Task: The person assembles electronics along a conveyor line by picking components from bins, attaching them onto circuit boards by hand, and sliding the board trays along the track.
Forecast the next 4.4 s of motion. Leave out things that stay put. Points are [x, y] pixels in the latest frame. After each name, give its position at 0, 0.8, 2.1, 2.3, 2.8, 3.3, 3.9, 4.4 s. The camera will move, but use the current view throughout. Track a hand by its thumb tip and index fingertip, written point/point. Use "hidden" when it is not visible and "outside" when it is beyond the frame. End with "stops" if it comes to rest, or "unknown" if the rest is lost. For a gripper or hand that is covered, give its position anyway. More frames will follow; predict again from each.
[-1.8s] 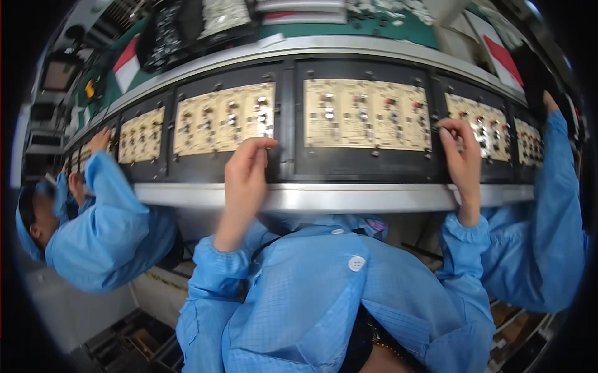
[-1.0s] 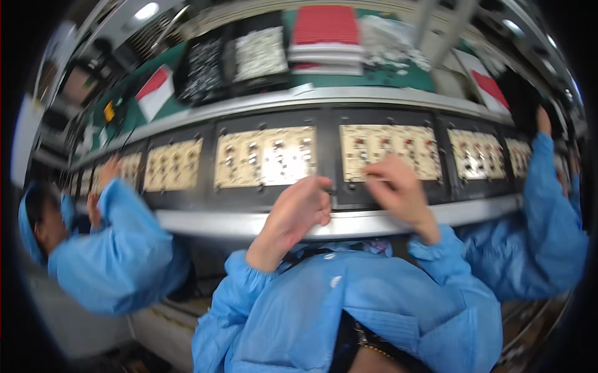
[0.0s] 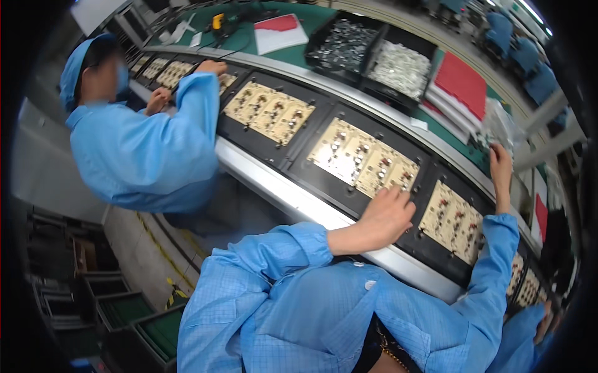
handful of small gray components: hidden hidden hidden hidden hidden hidden [397, 42] [375, 36]
left hand: [408, 226]/[407, 212] [407, 219]/[404, 200] [406, 219]/[404, 202] [404, 217]/[403, 200] [405, 219]/[404, 205] [409, 81]/[412, 63] [404, 46]/[401, 40] [388, 35]/[377, 33]
right hand: [491, 149]/[490, 145] [498, 185]/[503, 174] [489, 259]/[498, 252] [486, 258]/[490, 257] [480, 255]/[483, 255] [469, 259]/[480, 252] [489, 243]/[491, 240] [488, 241]/[489, 237]

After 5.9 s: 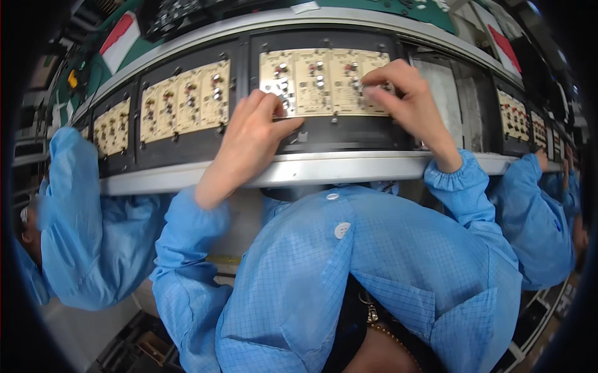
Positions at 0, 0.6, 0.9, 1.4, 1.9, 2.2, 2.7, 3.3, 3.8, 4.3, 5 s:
left hand: [281, 133]/[294, 124] [262, 116]/[268, 106] [254, 112]/[259, 103] [234, 108]/[233, 100] [262, 94]/[265, 86] [272, 96]/[275, 91] [262, 110]/[270, 97] [264, 132]/[265, 123] [293, 96]/[299, 89] [307, 95]/[313, 89] [306, 103]/[312, 100]
right hand: [368, 98]/[365, 87] [394, 101]/[392, 93] [390, 103]/[387, 95] [331, 98]/[322, 83] [302, 90]/[302, 79] [381, 85]/[382, 76] [380, 96]/[379, 86] [357, 100]/[357, 92] [311, 143]/[308, 134] [375, 114]/[376, 105] [386, 100]/[387, 90]

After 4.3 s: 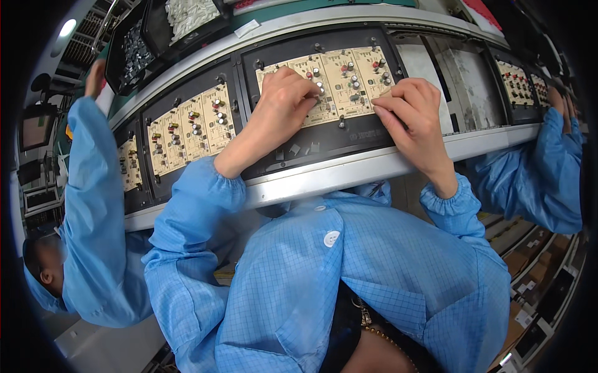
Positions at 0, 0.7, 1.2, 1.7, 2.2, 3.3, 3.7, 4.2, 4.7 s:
handful of small gray components: [298, 150] [298, 150] [298, 150] [298, 150] [298, 150] [290, 151] [294, 151] [298, 147] [282, 144]
left hand: [312, 103]/[317, 97] [313, 111]/[318, 107] [250, 119]/[253, 104] [188, 120]/[187, 110] [275, 161]/[289, 139] [285, 153]/[295, 144] [285, 158]/[293, 151] [294, 157]/[298, 153] [280, 156]/[291, 144]
right hand: [383, 112]/[382, 102] [391, 96]/[390, 86] outside outside outside [320, 139]/[313, 124] [316, 155]/[311, 147] [326, 147]/[319, 140] [303, 148]/[299, 139]

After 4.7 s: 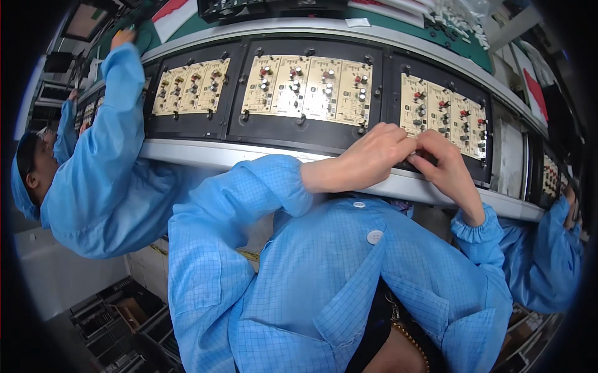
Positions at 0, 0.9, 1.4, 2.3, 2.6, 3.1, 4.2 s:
black tray with circuit boards: [444, 118] [444, 118] [446, 113] [451, 119] [451, 120] [464, 126] [464, 126]
black tray with circuit boards: [307, 90] [307, 90] [307, 90] [336, 86] [339, 86] [376, 73] [376, 73]
handful of small gray components: [410, 149] [313, 119] [313, 119] [313, 119] hidden hidden hidden
left hand: [394, 157]/[411, 152] [235, 134]/[219, 118] [233, 126]/[207, 114] [212, 123]/[200, 127] [203, 124]/[194, 127] [557, 198]/[570, 105] unknown
right hand: [415, 160]/[416, 151] [490, 142]/[496, 133] [487, 136]/[495, 136] [477, 157]/[485, 147] [470, 169]/[478, 159] [494, 141]/[498, 135] [511, 49]/[508, 39]

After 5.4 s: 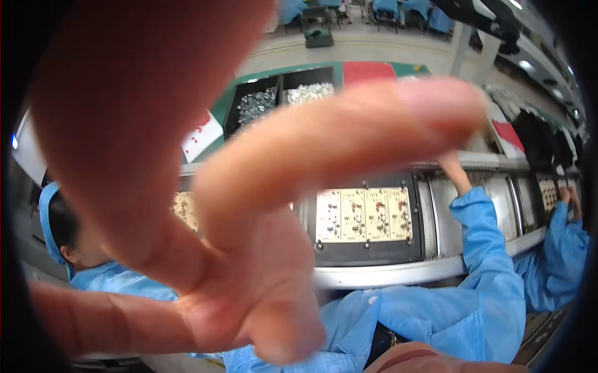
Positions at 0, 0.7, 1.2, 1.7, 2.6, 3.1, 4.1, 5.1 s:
small white component: hidden [311, 104] [349, 91] hidden hidden [382, 131] [401, 190] [383, 205]
small black component: hidden [424, 194] [424, 198] [408, 222] [410, 221] hidden hidden hidden
small black component: hidden hidden hidden hidden hidden hidden [437, 170] [427, 181]
left hand: [149, 205]/[123, 93] [309, 114]/[314, 102] [353, 100]/[353, 98] [353, 108]/[351, 108] [351, 98]/[350, 94] [381, 136]/[379, 131] [403, 191]/[402, 187] [384, 210]/[384, 206]
right hand: [425, 140]/[429, 136] [426, 201]/[425, 194] [427, 204]/[424, 198] [412, 224]/[414, 222] [412, 226]/[416, 223] [429, 144]/[431, 138] [440, 175]/[439, 172] [431, 187]/[430, 181]

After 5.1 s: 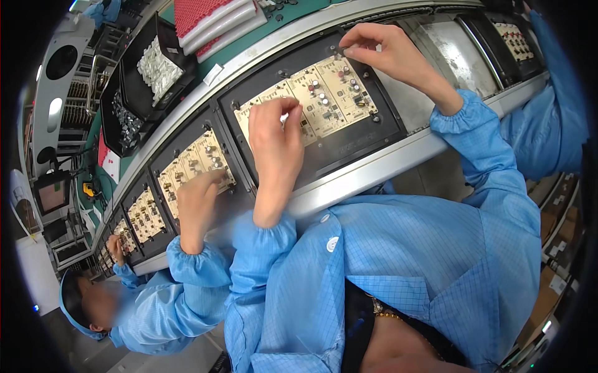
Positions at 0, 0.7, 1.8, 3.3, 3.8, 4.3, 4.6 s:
small white component: [292, 105] [155, 78] [194, 20] hidden hidden hidden hidden
small black component: [342, 48] [314, 46] [349, 71] [338, 106] [336, 113] hidden hidden
left hand: [297, 111]/[294, 106] [155, 76]/[152, 76] [190, 23]/[189, 20] [258, 96]/[247, 50] [182, 218]/[176, 215] [199, 240]/[194, 237] [191, 223]/[185, 220]
right hand: [350, 53]/[346, 46] [333, 47]/[321, 44] [355, 71]/[348, 69] [345, 111]/[343, 105] [347, 118]/[344, 113] [353, 48]/[345, 36] [302, 6]/[296, 3]

